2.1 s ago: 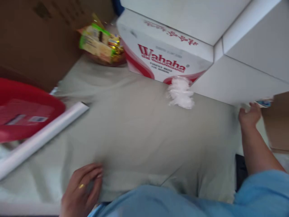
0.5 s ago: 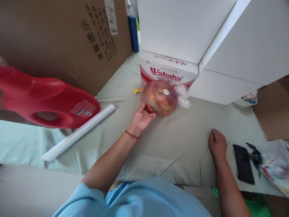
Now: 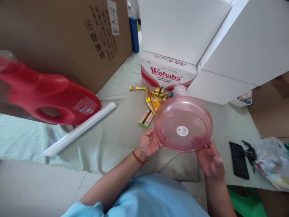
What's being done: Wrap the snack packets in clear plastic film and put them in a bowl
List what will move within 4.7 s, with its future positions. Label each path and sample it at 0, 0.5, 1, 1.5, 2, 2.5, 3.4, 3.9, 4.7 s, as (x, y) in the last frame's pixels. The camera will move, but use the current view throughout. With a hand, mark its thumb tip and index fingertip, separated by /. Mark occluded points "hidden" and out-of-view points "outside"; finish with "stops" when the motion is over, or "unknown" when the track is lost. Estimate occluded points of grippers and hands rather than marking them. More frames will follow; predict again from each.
translucent pink bowl: (183, 124) (214, 118) (234, 114) stops
clear plastic film sheet: hidden hidden hidden (189, 105) (159, 131) (156, 134) (161, 135) (163, 133) (159, 134)
beige and green snack packet: (146, 119) (146, 119) (149, 102) stops
left hand: (156, 127)/(162, 129) (153, 136)/(154, 129) (158, 113)/(158, 104) (155, 133)/(157, 131) (163, 138)/(159, 131) (150, 133)/(146, 138) (149, 134)/(146, 134) (155, 139)/(151, 144) (138, 138)/(135, 139)

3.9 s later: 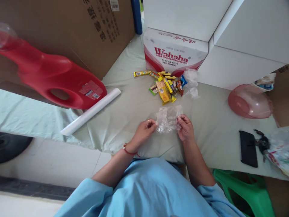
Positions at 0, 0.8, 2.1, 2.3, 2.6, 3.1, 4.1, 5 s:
clear plastic film sheet: (168, 119) (162, 119) (159, 125) (167, 126) (167, 132) (160, 133) stops
wide yellow snack packet: (163, 92) (163, 92) (163, 92) (163, 92) (163, 92) (163, 92) (164, 91) (163, 129)
left hand: (160, 123)/(156, 128) (142, 122)/(140, 124) (151, 125)/(153, 121) (153, 132)/(155, 119) (147, 136)/(152, 121) (155, 131)/(158, 120) (155, 132)/(154, 117) (154, 131)/(153, 116)
right hand: (178, 118)/(180, 118) (182, 130)/(182, 128) (181, 112)/(185, 114) (186, 111)/(189, 113) (197, 109)/(199, 109) (171, 149)/(169, 136) (170, 101)/(170, 92) (168, 135)/(165, 125)

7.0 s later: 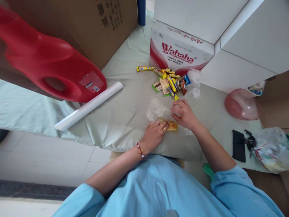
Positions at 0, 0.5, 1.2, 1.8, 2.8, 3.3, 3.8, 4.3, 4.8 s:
translucent pink bowl: (242, 105) (242, 105) (242, 105) (242, 105) (242, 105) (242, 105) (242, 105) (242, 105) (235, 104)
clear plastic film sheet: (167, 119) (167, 125) (169, 126) (176, 123) (163, 119) (169, 125) (244, 94) (226, 102) (219, 105)
wide yellow snack packet: (169, 126) (165, 125) (167, 125) (168, 120) (163, 119) (169, 125) (242, 96) (226, 102) (219, 105)
left hand: (165, 129)/(170, 125) (151, 124)/(156, 122) (158, 123)/(157, 110) (172, 130)/(175, 125) (157, 135)/(163, 131) (161, 130)/(161, 123) (162, 131)/(161, 128) (140, 134)/(143, 131) (141, 134)/(145, 133)
right hand: (171, 114)/(170, 114) (167, 132)/(163, 130) (166, 132)/(160, 130) (175, 136)/(169, 132) (161, 124)/(162, 119) (174, 123)/(170, 122) (219, 113)/(214, 113) unknown

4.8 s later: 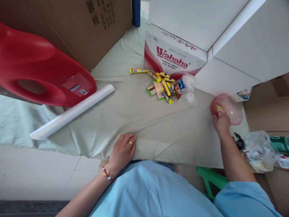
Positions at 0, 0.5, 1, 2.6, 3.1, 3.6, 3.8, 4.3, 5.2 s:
translucent pink bowl: (226, 109) (217, 108) stops
clear plastic film sheet: (190, 98) (190, 94) (178, 121) (161, 129) (154, 133) (160, 135) (162, 135) (163, 130) (163, 133)
left hand: (134, 140)/(138, 139) (134, 140)/(138, 139) (135, 140)/(138, 139) (136, 122)/(135, 123) (142, 127)/(142, 124) (126, 128)/(118, 119) (132, 131)/(140, 119) (148, 123)/(147, 126) (149, 126)/(153, 114)
right hand: (214, 116)/(215, 113) (187, 99)/(186, 94) (181, 123)/(183, 124) (186, 130)/(187, 128) (160, 122)/(158, 121) (177, 143)/(171, 144) (175, 141)/(169, 143) (177, 140)/(171, 141) (186, 144)/(179, 144)

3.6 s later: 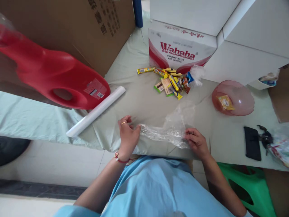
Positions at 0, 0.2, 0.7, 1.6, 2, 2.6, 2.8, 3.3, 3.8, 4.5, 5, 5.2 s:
clear plastic film sheet: (171, 130) (172, 129) (173, 125) (173, 127) (172, 127) (170, 125) (167, 124) stops
red-brown snack packet: (186, 85) (186, 85) (186, 85) (186, 85) (186, 85) (186, 85) (187, 85) (174, 112) (169, 119) (164, 116) stops
blue snack packet: (190, 77) (190, 77) (190, 77) (190, 77) (190, 77) (190, 77) (190, 77) (190, 77) (190, 77) (181, 102) (174, 120) (176, 121)
left hand: (138, 124)/(131, 116) (144, 127)/(150, 114) (158, 119)/(158, 122) (160, 122)/(162, 110) (161, 130)/(164, 118) (155, 126)/(156, 112) stops
right hand: (189, 137)/(182, 138) (187, 136)/(180, 137) (189, 135)/(182, 135) (199, 138)/(192, 138) (188, 122)/(183, 114) (197, 104)/(196, 101) (186, 89)/(189, 85) (184, 118)/(179, 117) (172, 118)/(168, 114) unknown

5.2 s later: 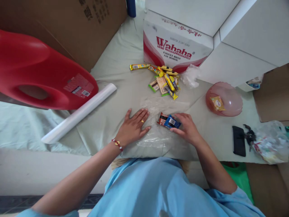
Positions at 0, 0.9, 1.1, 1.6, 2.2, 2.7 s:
clear plastic film sheet: (165, 125) (165, 125) (165, 125) (163, 125) (163, 115) (161, 113)
blue snack packet: (172, 123) (163, 120) (163, 120) (165, 121) stops
left hand: (150, 127)/(151, 112) (150, 127)/(151, 113) (148, 126)/(150, 112) (140, 145)/(145, 138) (137, 108)/(136, 105) (163, 132)/(171, 126)
right hand: (173, 127)/(173, 116) (162, 125)/(160, 115) (162, 127)/(161, 114) (177, 149)/(174, 144) (182, 116)/(181, 119) (168, 106)/(165, 99)

